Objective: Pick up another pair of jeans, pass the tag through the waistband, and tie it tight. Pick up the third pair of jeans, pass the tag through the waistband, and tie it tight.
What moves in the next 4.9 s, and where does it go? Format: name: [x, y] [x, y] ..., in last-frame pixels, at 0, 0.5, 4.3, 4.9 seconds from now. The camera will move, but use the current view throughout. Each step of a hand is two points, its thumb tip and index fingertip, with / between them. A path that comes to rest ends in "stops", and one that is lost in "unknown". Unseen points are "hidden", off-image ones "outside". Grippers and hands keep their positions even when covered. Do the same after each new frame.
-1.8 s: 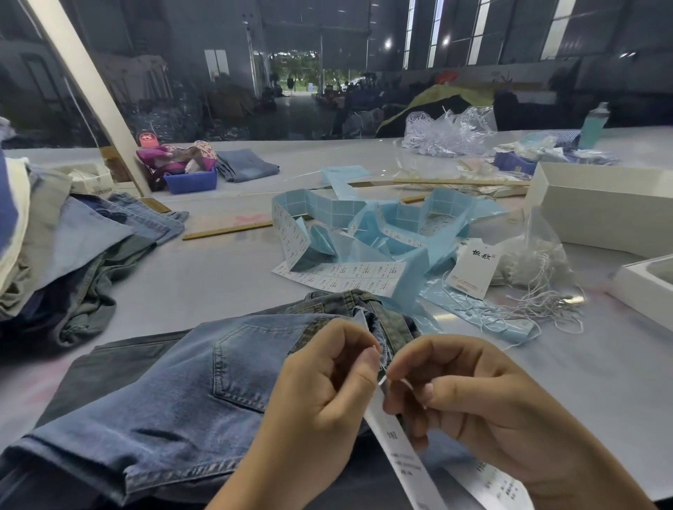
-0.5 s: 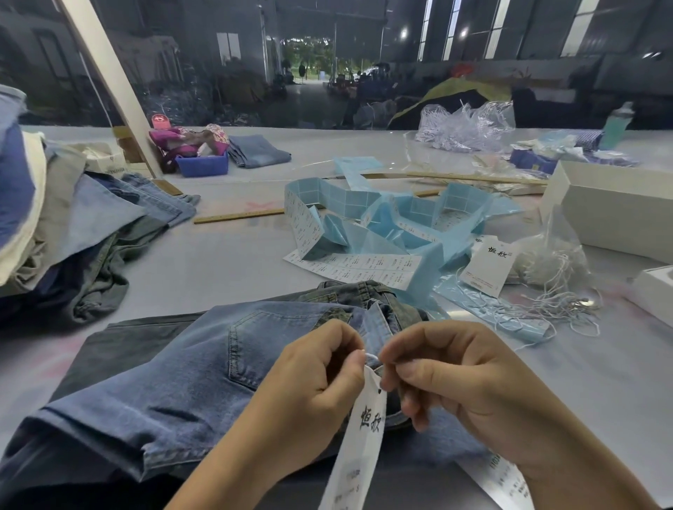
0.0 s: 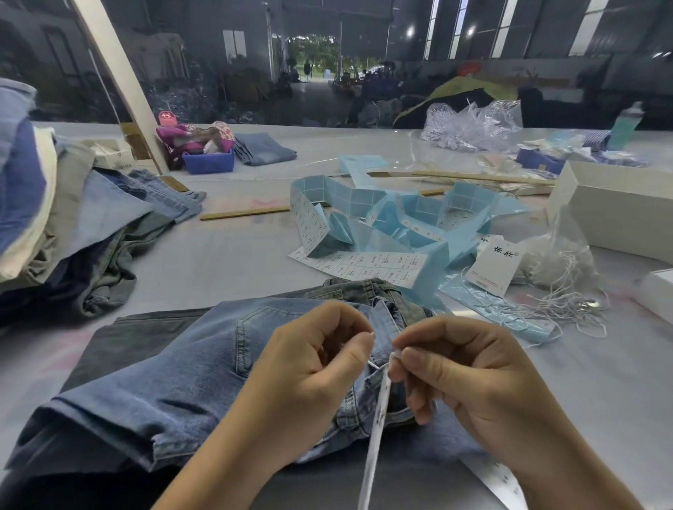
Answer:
white hang tag with string: [376, 433] [394, 436] hidden hidden
blue jeans: hidden hidden [267, 330] [274, 345]
left hand: [375, 344]/[377, 345] [396, 362]/[392, 370] [387, 337]/[363, 305] [396, 361]/[411, 345]
right hand: [411, 372]/[391, 353] [398, 367]/[406, 327] [395, 339]/[419, 295] [446, 321]/[466, 292]

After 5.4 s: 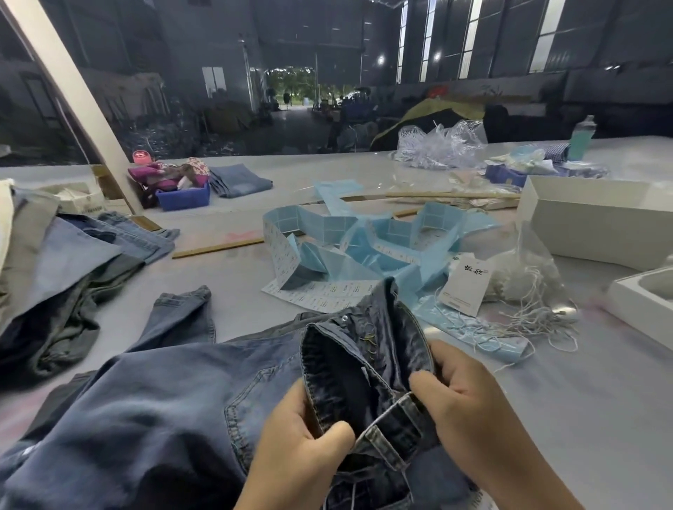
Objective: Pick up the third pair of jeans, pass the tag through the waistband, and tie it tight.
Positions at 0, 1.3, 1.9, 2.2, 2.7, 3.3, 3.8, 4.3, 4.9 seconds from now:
blue jeans: [216, 415] [173, 427] [156, 427] [170, 425] [169, 424] [176, 427] [172, 430] stops
left hand: [350, 435]/[358, 392] [267, 356]/[265, 369] [298, 357]/[296, 378] [317, 361]/[325, 384] [305, 320]/[316, 340] [307, 351]/[314, 368] [342, 386]/[320, 368] [353, 411]/[345, 379] [328, 410]/[335, 413]
right hand: [409, 376]/[411, 387] [386, 423]/[339, 396] [360, 382]/[355, 382] [312, 360]/[356, 409] [338, 369]/[350, 371] [320, 371]/[328, 366] [342, 369]/[347, 380] [384, 400]/[382, 403] [373, 412]/[374, 423]

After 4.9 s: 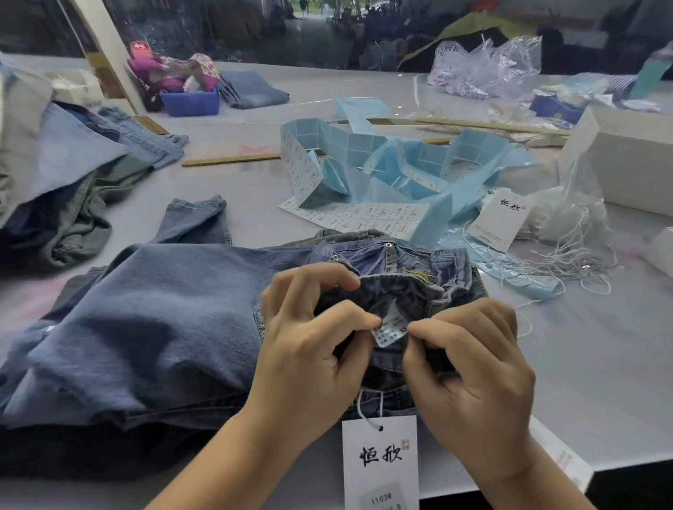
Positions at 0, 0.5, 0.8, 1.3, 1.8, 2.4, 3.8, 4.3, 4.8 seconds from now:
blue jeans: [200, 321] [201, 324] [202, 320] [224, 300] [216, 205] stops
blue label backing strip: [397, 174] [397, 174] [397, 174] [397, 174] [397, 174] [388, 187] [403, 164] [399, 172] [390, 180]
white size sticker: hidden hidden hidden hidden hidden hidden hidden [370, 183] [368, 159]
left hand: [367, 314]/[377, 316] [369, 323]/[374, 322] [378, 325]/[380, 322] [517, 331]/[473, 264] [357, 213]/[362, 214] [345, 195]/[344, 189] [347, 170]/[360, 176] [346, 138]/[363, 146] [351, 119]/[368, 141]
right hand: [415, 321]/[413, 332] [420, 332]/[417, 342] [424, 327]/[419, 342] [455, 106]/[446, 108] [373, 201]/[382, 191] [359, 216]/[368, 221] [344, 173]/[344, 184] [379, 164]/[379, 184] [385, 162]/[371, 159]

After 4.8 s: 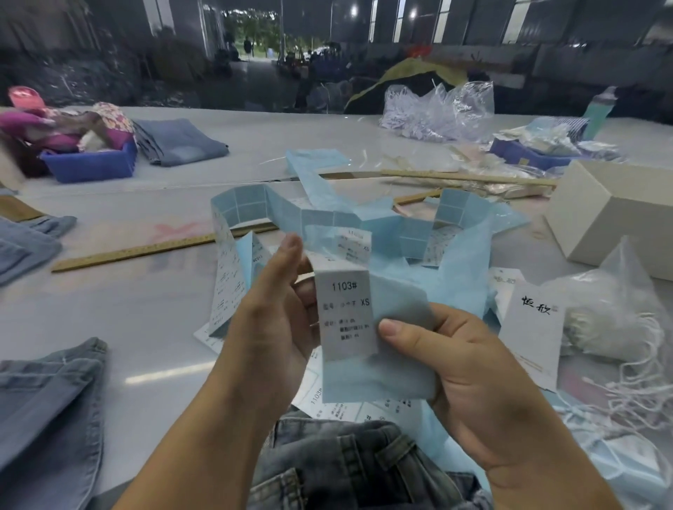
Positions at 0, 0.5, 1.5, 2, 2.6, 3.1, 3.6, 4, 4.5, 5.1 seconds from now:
blue label backing strip: [384, 321] [394, 318] [392, 322] [392, 280] stops
white size sticker: [347, 310] [356, 309] [401, 311] [585, 286] [525, 332] [524, 330] [510, 309] [558, 307] [565, 334] [504, 439]
white hang tag: [533, 333] [533, 333] [533, 333] [533, 333] [533, 337] [531, 324] [515, 302] [563, 302] [570, 332] outside
left hand: [309, 242]/[339, 256] [369, 312]/[393, 270] [384, 295]/[384, 299] [617, 218]/[637, 228] [541, 310]/[550, 312] [532, 318]/[511, 315] [497, 290]/[500, 295] [541, 289]/[540, 296] [556, 323]/[564, 323] outside
right hand: [385, 332]/[356, 317] [380, 329]/[360, 319] [403, 306]/[390, 314] [503, 336]/[502, 320] [557, 345]/[550, 349] [550, 334]/[555, 343] [609, 348]/[606, 357] [648, 332]/[659, 365] outside [572, 504]/outside

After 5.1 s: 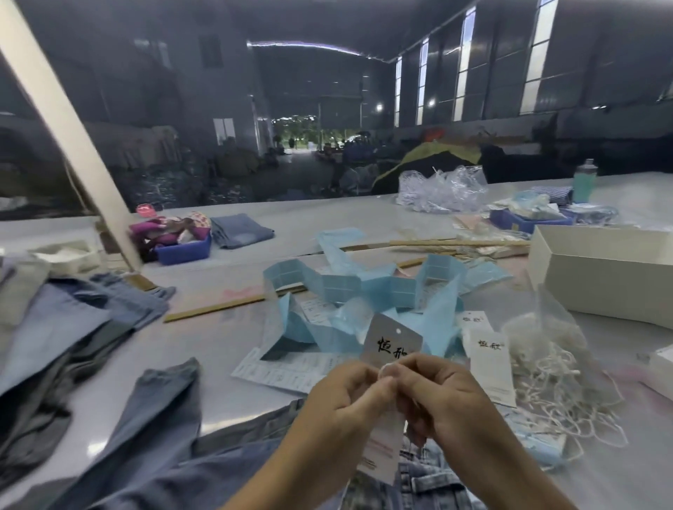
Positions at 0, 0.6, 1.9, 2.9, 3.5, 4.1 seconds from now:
white size sticker: [402, 384] [300, 447] outside outside outside outside
white hang tag: [385, 405] [300, 450] outside outside outside outside
white tag string: [388, 370] [338, 426] outside outside outside outside
left hand: [402, 384]/[403, 396] [307, 415]/[313, 431] outside/[441, 490] outside outside [472, 489]/[483, 508]
right hand: [383, 370]/[380, 392] [363, 428]/[357, 438] [501, 470]/[488, 484] outside outside outside

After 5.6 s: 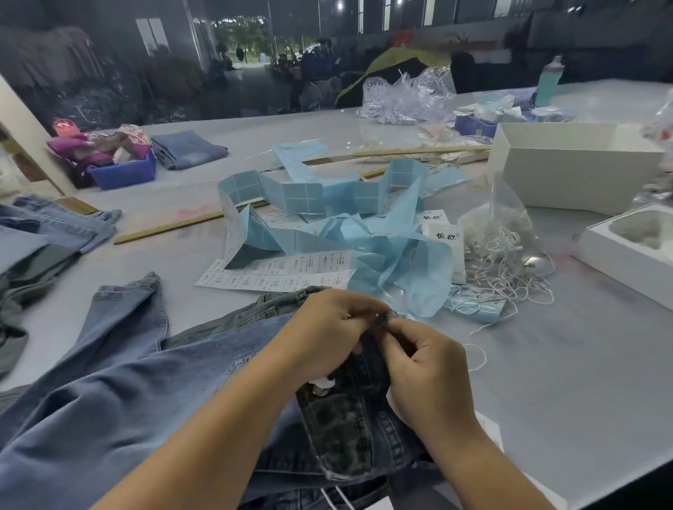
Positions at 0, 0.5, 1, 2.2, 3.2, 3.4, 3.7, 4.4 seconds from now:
blue jeans: [173, 405] [171, 402] [190, 415] stops
white hang tag: [478, 431] [404, 420] [437, 445] [433, 380] [449, 375] [443, 377] [437, 377] [429, 363]
white tag string: [383, 321] [374, 332] [384, 335] [433, 353] [439, 329] [438, 333] [434, 337] [425, 347]
left hand: [371, 313]/[399, 314] [373, 322]/[384, 325] [337, 294]/[349, 285] [389, 362]/[426, 343] [432, 320]/[435, 322] [433, 338]/[440, 335] [433, 339]/[445, 336] [427, 348]/[430, 318]
right hand: [381, 329]/[374, 338] [370, 339]/[363, 341] [405, 326]/[391, 330] [454, 361]/[433, 329] [449, 340]/[443, 332] [442, 337]/[437, 335] [434, 339]/[431, 338] [428, 344]/[429, 329]

